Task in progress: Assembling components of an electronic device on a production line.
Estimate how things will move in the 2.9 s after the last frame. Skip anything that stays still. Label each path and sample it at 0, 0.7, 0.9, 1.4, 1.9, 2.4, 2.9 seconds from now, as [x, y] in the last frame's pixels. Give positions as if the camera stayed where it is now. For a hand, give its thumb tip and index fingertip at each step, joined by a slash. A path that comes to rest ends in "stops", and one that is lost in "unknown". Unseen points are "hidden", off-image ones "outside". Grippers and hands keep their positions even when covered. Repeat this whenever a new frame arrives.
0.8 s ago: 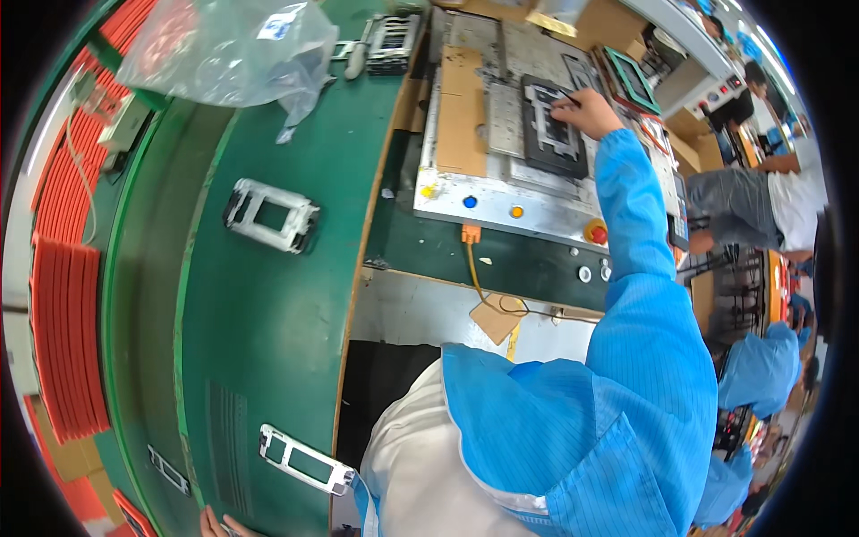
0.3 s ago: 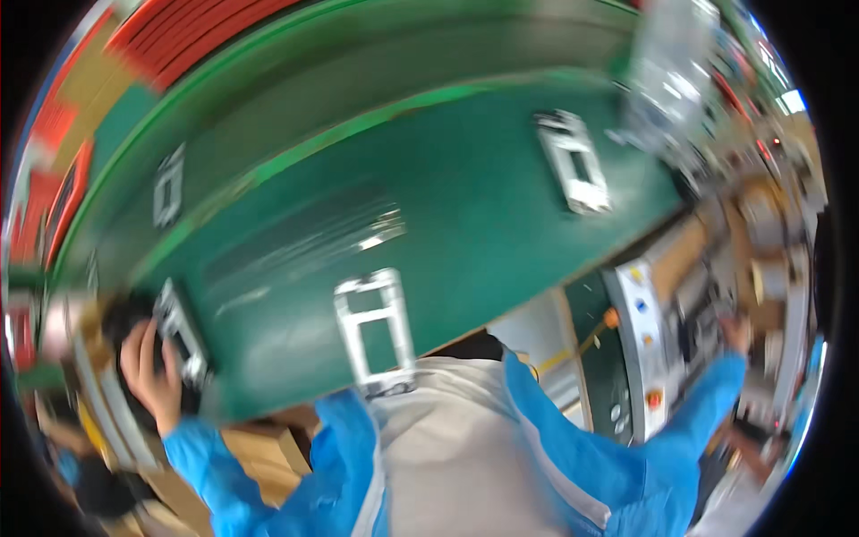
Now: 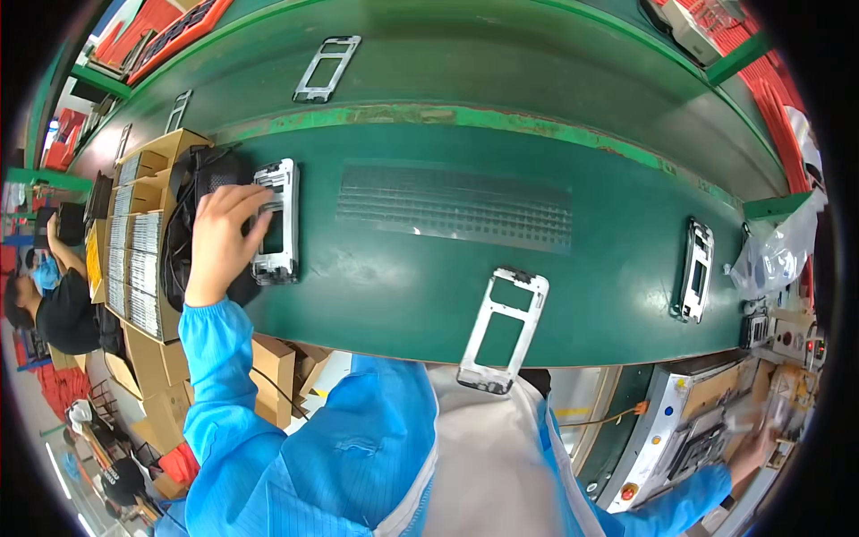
silver phone mid-frame: [502, 330] [502, 330] [518, 346] [692, 448] [693, 445] stops
silver phone mid-frame: [275, 222] [274, 224] [290, 208] [524, 324] stops
left hand: [264, 215]/[266, 196] [266, 215]/[267, 201] [277, 195]/[282, 182] [516, 302]/[533, 299] stops
right hand: [762, 432]/[769, 418] [512, 318]/[514, 291] [532, 355]/[528, 327] [700, 449]/[700, 447] [689, 442]/[701, 442] [663, 500]/[659, 509] [690, 472]/[685, 482]

